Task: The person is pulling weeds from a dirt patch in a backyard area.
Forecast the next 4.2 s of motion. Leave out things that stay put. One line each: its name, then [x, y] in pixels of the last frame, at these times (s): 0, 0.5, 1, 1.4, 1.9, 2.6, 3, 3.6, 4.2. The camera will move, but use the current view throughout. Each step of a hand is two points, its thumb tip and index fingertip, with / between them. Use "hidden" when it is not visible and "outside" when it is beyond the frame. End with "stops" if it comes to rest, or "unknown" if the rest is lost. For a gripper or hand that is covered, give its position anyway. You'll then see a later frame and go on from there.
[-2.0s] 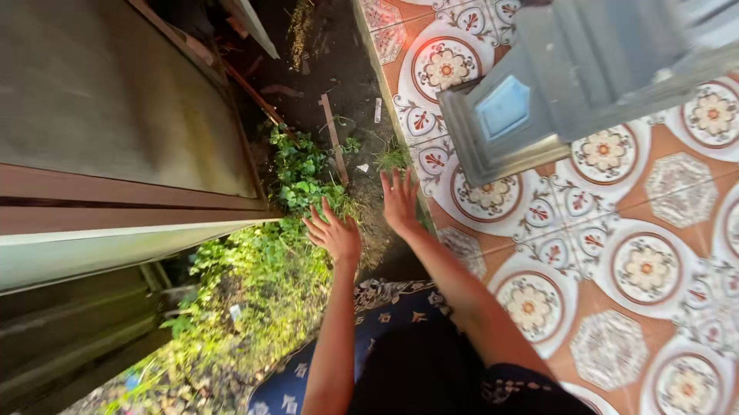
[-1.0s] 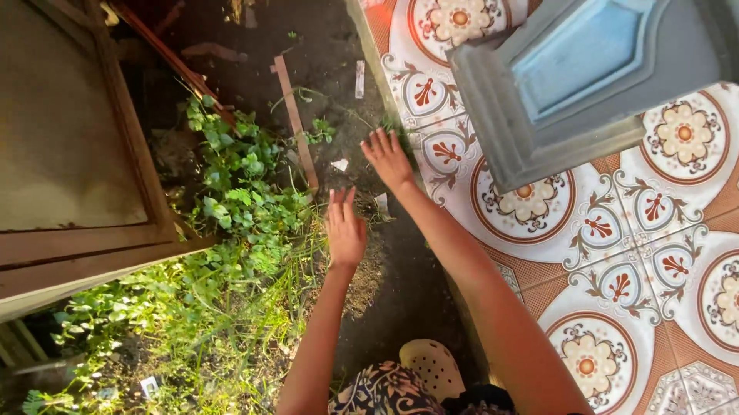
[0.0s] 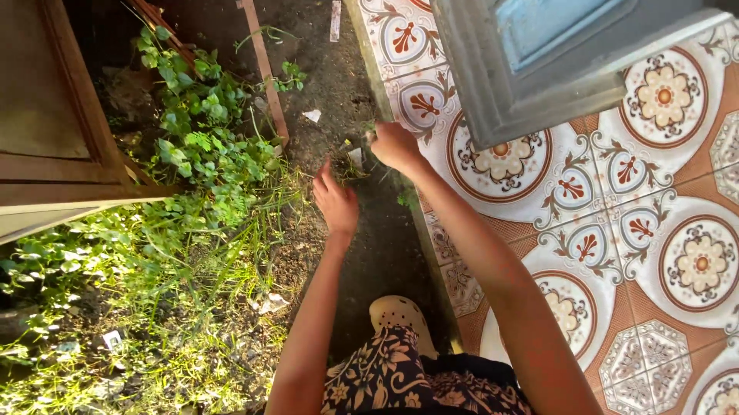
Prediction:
thin green grass tuft: [369, 134] [368, 165] stops
small green seedling: [406, 199] [401, 194] [395, 188] [370, 154] hidden hidden hidden hidden hidden
left hand: [346, 188]/[326, 159] [363, 184]/[356, 162] [354, 202]/[341, 192] [346, 200]/[338, 172] [285, 213]/[260, 187] [323, 232]/[316, 227] [334, 215]/[321, 192] [299, 176]/[299, 168] [310, 181]/[317, 142]
right hand: [376, 135]/[377, 121] [396, 205]/[398, 186] [395, 192]/[394, 192] [376, 171]/[379, 170] [312, 186]/[299, 172] [304, 202]/[309, 216] [344, 163]/[365, 158] [318, 174]/[318, 164] [321, 136]/[319, 118]

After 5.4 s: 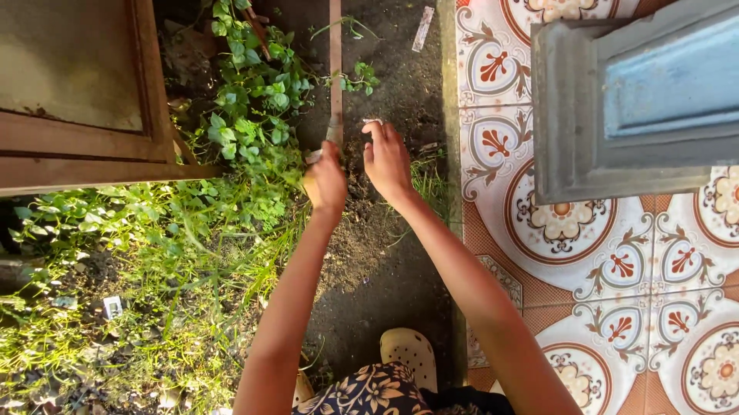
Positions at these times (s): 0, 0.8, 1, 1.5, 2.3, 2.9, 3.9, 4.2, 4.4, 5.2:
light green leafy weed: [268, 161] [268, 161] [258, 175] [308, 212] [345, 232] stops
bunch of broad-leaved weeds: [256, 92] [256, 92] [256, 92] [256, 92] [256, 92] [291, 80] [395, 171] stops
small round-leaved sprig: [361, 78] [361, 78] [361, 78] [361, 78] [361, 78] [361, 78] [361, 78] [361, 83] [360, 86] [379, 138]
left hand: [327, 153]/[331, 147] [278, 176]/[261, 139] [275, 178]/[262, 167] [319, 231]/[316, 226] [306, 195]/[298, 188] [281, 197]/[279, 174] [334, 171]/[336, 143] [309, 166]/[308, 138] [302, 162]/[299, 137] [313, 153]/[307, 125]
right hand: [370, 145]/[369, 129] [317, 171]/[311, 156] [318, 173]/[312, 156] [325, 164]/[321, 150] [242, 150]/[214, 143] [270, 98]/[264, 81] [346, 138]/[352, 113] [321, 89]/[317, 54] [312, 89]/[307, 59] [376, 149]/[359, 129]

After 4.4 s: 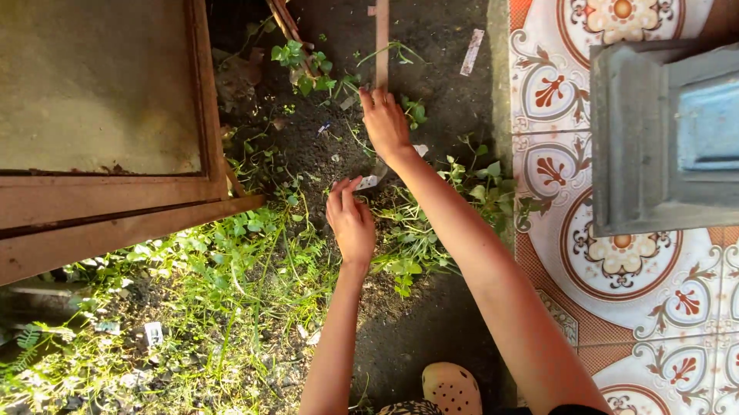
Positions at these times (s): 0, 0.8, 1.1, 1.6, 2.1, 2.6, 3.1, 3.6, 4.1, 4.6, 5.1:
small round-leaved sprig: [409, 112] [430, 171] hidden hidden hidden hidden hidden hidden hidden hidden hidden
long-stemmed leaf: hidden [359, 139] [370, 151] [350, 105] [274, 111] [284, 120] [275, 132] [286, 135] [297, 134] [297, 132] [409, 212]
curved grass blades: [396, 51] [396, 51] [396, 51] [377, 54] [371, 53] hidden hidden hidden hidden hidden hidden
dark green leafy sprig: [303, 66] [303, 66] [303, 66] [303, 66] [303, 66] [303, 66] [274, 65] [398, 47] [363, 46] [369, 50] [418, 193]
left hand: [357, 204]/[356, 178] [368, 193]/[364, 165] [370, 157]/[368, 143] [333, 147]/[331, 141] [310, 151]/[312, 146] [317, 163]/[318, 158] [312, 179]/[312, 172] [323, 184]/[324, 177] [331, 181]/[332, 176] [331, 182]/[332, 178] [407, 236]/[406, 222]
right hand: [363, 120]/[359, 90] [432, 185]/[413, 163] [402, 169]/[398, 151] [401, 55]/[394, 44] [390, 41]/[390, 33] [307, 82]/[293, 70] [290, 86]/[289, 84] [405, 33]/[412, 18] [359, 75]/[341, 47] [361, 53]/[365, 63] [427, 194]/[400, 174]

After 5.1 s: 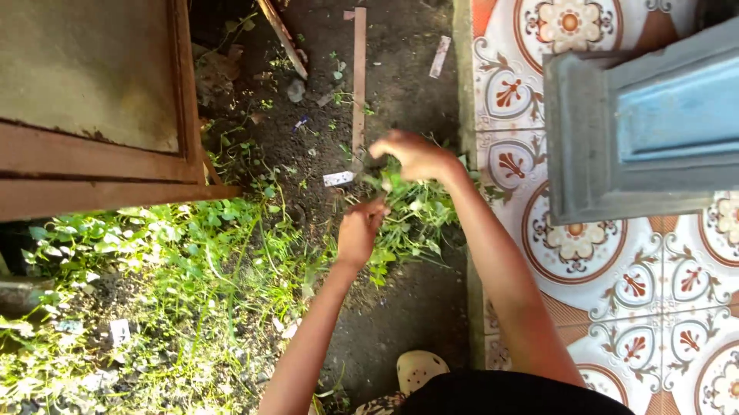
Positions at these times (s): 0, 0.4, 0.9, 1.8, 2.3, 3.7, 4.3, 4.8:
long grass clump: [300, 271] [300, 271] [300, 271] [300, 271] [308, 267] [333, 233] [383, 226] hidden
short yellow-green grass tuft: hidden hidden hidden hidden hidden [288, 308] [288, 308] [296, 268]
left hand: [385, 215]/[384, 201] [283, 236]/[277, 189] [260, 268]/[251, 255] [374, 288]/[338, 242] [288, 308]/[278, 294] [326, 258]/[317, 252] [377, 295]/[370, 284] [300, 269]/[302, 242]
right hand: [404, 175]/[378, 156] [307, 204]/[300, 191] [285, 247]/[281, 236] [373, 214]/[375, 180] [298, 311]/[306, 309] [333, 226]/[331, 230] [367, 226]/[366, 246] [349, 230]/[349, 223]

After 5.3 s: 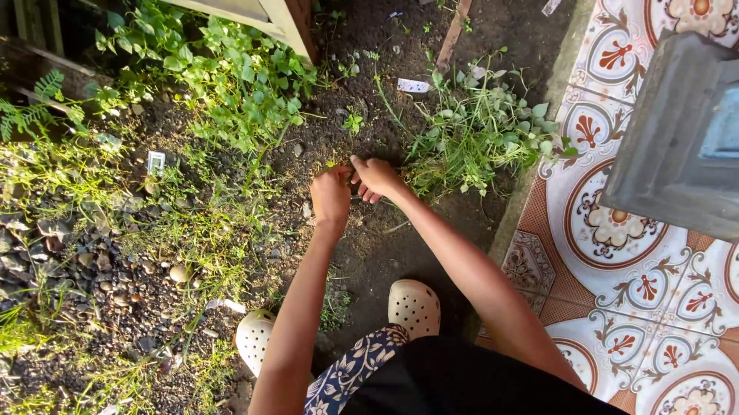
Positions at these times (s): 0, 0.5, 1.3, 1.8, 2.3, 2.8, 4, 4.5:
short yellow-green grass tuft: [341, 171] [329, 183] [342, 174] [352, 169] hidden hidden hidden hidden
tiny bright green weed: [353, 121] [353, 121] [353, 121] [353, 121] [377, 121] [428, 119] hidden hidden
left hand: [339, 173]/[348, 170] [336, 202]/[337, 199] [330, 160]/[344, 151] [353, 181]/[358, 157] [334, 179]/[346, 169] [333, 180]/[335, 177] [347, 189]/[352, 168] [372, 167]/[387, 156]
right hand: [354, 157]/[357, 181] [352, 170]/[355, 181] [405, 137]/[415, 118] [364, 134]/[354, 126] [375, 129]/[378, 126] [433, 135]/[426, 129] [368, 144]/[387, 167] [445, 107]/[432, 93]

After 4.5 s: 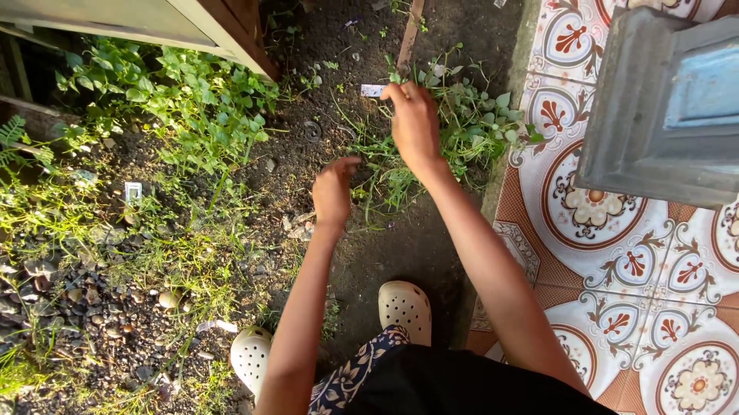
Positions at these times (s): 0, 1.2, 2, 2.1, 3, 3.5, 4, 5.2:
bushy green weed clump: [219, 115] [237, 121] [366, 215] [366, 215] hidden hidden hidden hidden
fern-like weed: outside outside outside outside outside [29, 202] [10, 223] hidden
broad-leaved green weed cluster: [121, 71] [121, 71] [121, 71] [121, 71] [121, 71] [121, 71] [150, 82] [195, 82]
left hand: [341, 173]/[355, 161] [252, 149]/[242, 145] [325, 193]/[344, 161] [262, 211]/[283, 180] [163, 157]/[162, 131] [131, 160]/[113, 130] [88, 188]/[82, 180] [130, 109]/[99, 73]
right hand: [403, 108]/[388, 95] [285, 141]/[285, 133] [322, 155]/[313, 146] [313, 175]/[300, 167] [195, 155]/[173, 141] [162, 110]/[97, 88] [180, 90]/[181, 85] [228, 47]/[237, 50]

